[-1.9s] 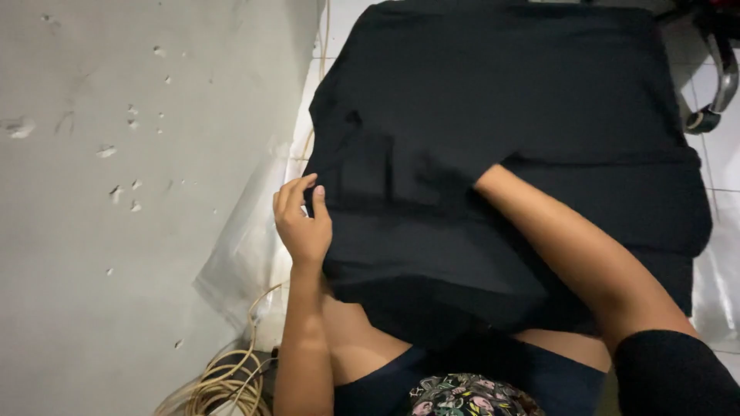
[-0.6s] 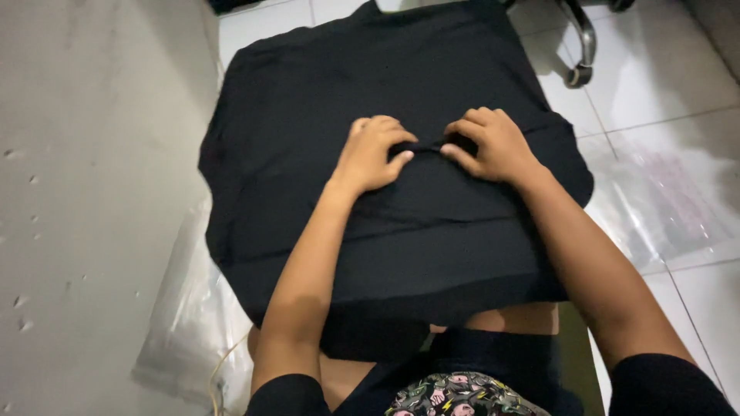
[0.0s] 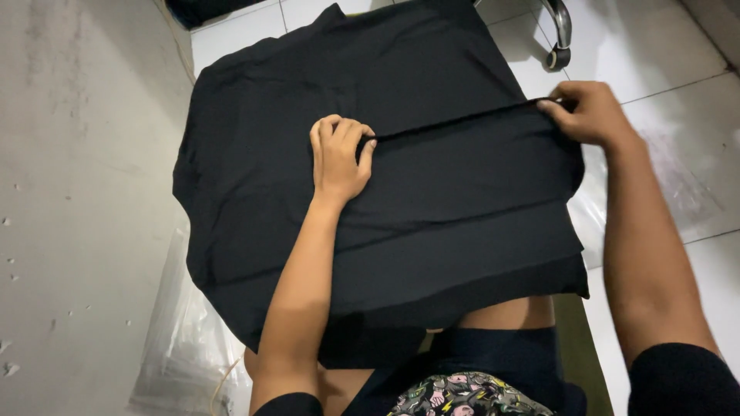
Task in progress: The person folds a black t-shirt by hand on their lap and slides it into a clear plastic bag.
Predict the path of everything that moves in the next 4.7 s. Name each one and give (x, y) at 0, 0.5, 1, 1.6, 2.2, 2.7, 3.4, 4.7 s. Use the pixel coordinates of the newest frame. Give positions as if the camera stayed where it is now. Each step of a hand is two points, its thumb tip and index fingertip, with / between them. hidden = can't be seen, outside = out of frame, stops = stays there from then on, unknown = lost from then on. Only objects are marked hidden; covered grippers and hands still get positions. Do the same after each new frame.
left hand: (370, 142)/(370, 136) (369, 142)/(372, 137) (370, 140)/(371, 134) (371, 140)/(368, 135) (371, 140)/(370, 135) (370, 139)/(368, 135) (434, 202)/(431, 186) (199, 279)/(202, 262)
right hand: (541, 107)/(549, 111) (613, 86)/(611, 87) (614, 77)/(609, 77) (523, 99)/(526, 120) (567, 74)/(561, 81) (541, 117)/(548, 122) (570, 164)/(547, 173) (635, 141)/(629, 148)

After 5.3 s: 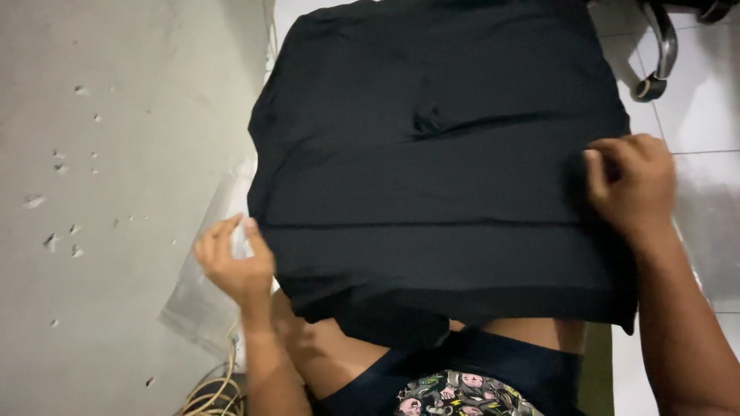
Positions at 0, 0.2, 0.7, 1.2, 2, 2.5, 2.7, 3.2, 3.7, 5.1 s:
left hand: (245, 221)/(241, 217) (346, 207)/(343, 193) (362, 197)/(328, 160) (359, 162)/(317, 139) (371, 170)/(319, 137) (332, 185)/(298, 152) (336, 185)/(300, 155) (318, 191)/(322, 177) (338, 208)/(323, 212) (401, 162)/(388, 134)
right hand: (591, 151)/(595, 150) (479, 182)/(479, 158) (504, 143)/(520, 104) (379, 157)/(371, 121) (376, 49)/(398, 18) (378, 59)/(390, 57) (360, 113)/(366, 108) (408, 198)/(390, 178) (438, 208)/(437, 189) (478, 148)/(490, 128)

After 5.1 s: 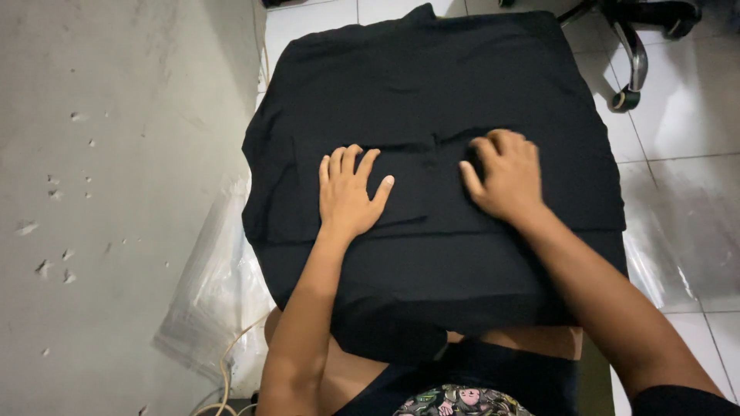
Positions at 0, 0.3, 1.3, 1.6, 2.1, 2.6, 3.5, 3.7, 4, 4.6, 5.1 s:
left hand: (390, 181)/(376, 154) (391, 181)/(376, 151) (445, 139)/(444, 135) (445, 140)/(447, 136) (443, 140)/(444, 135) (412, 125)/(400, 107) (340, 165)/(307, 139) (329, 164)/(299, 140) (330, 156)/(306, 124) (304, 67)/(289, 56) (307, 62)/(294, 45)
right hand: (464, 165)/(474, 145) (522, 160)/(541, 125) (619, 130)/(622, 140) (631, 116)/(650, 123) (612, 141)/(633, 119) (585, 152)/(585, 142) (482, 160)/(492, 122) (526, 126)/(542, 95) (529, 125)/(545, 95) (524, 115)/(533, 101) (521, 25)/(526, 18)

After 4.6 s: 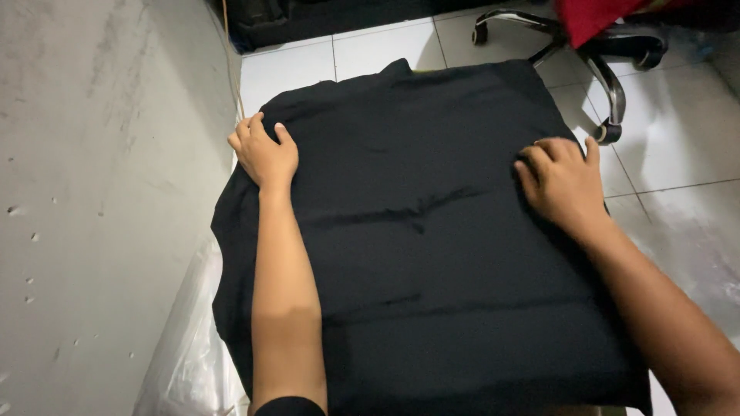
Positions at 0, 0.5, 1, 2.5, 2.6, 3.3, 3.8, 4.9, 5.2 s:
black t-shirt: (422, 246) (422, 239) (419, 240) (413, 241) (412, 240) (415, 236) (418, 250) (424, 265) (423, 268)
left hand: (278, 127)/(261, 117) (281, 124)/(266, 107) (276, 116)/(260, 103) (251, 108)/(247, 99) (251, 107)/(246, 99) (244, 109)/(239, 96) (231, 128)/(228, 118) (238, 250)/(244, 241) (236, 255)/(237, 250)
right hand: (515, 167)/(522, 153) (501, 73)/(505, 66) (496, 69)/(494, 61) (520, 74)/(525, 68) (528, 75)/(528, 66) (573, 76)/(573, 59) (608, 105)/(606, 86) (636, 172)/(633, 161) (646, 179)/(644, 167)

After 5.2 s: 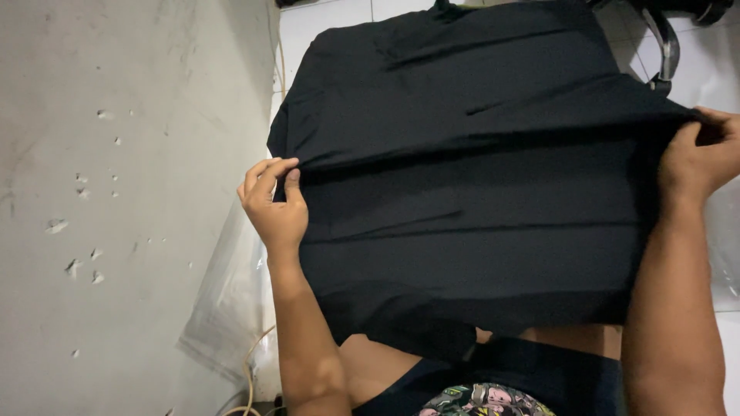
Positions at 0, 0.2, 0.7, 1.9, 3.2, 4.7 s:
left hand: (295, 168)/(297, 162) (302, 184)/(305, 164) (301, 183)/(306, 165) (285, 112)/(285, 107) (295, 112)/(292, 106) (386, 122)/(368, 99)
right hand: (700, 122)/(699, 109) (666, 149)/(662, 128) (700, 181)/(700, 161) (475, 116)/(474, 99) (432, 255)/(425, 233) (530, 74)/(547, 71)

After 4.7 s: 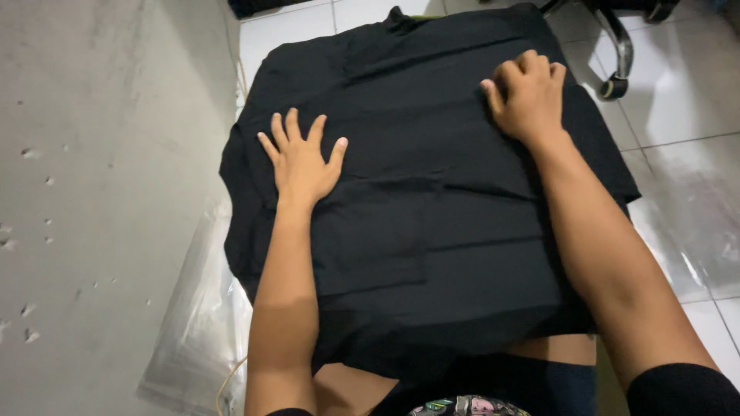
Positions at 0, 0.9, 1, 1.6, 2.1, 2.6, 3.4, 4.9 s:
black t-shirt: (422, 220) (425, 213) (427, 214) (426, 216) (425, 218) (429, 223) (436, 235) (431, 237)
left hand: (342, 141)/(323, 118) (440, 209)/(434, 199) (439, 204)/(435, 200) (421, 207)/(431, 207) (433, 151)/(412, 128) (292, 152)/(273, 134) (296, 155)/(280, 134) (298, 155)/(279, 135)
right hand: (485, 85)/(501, 82) (577, 192)/(569, 164) (615, 196)/(605, 169) (631, 211)/(625, 198) (547, 109)/(578, 98) (554, 106)/(583, 125) (307, 291)/(305, 277) (411, 282)/(407, 278)

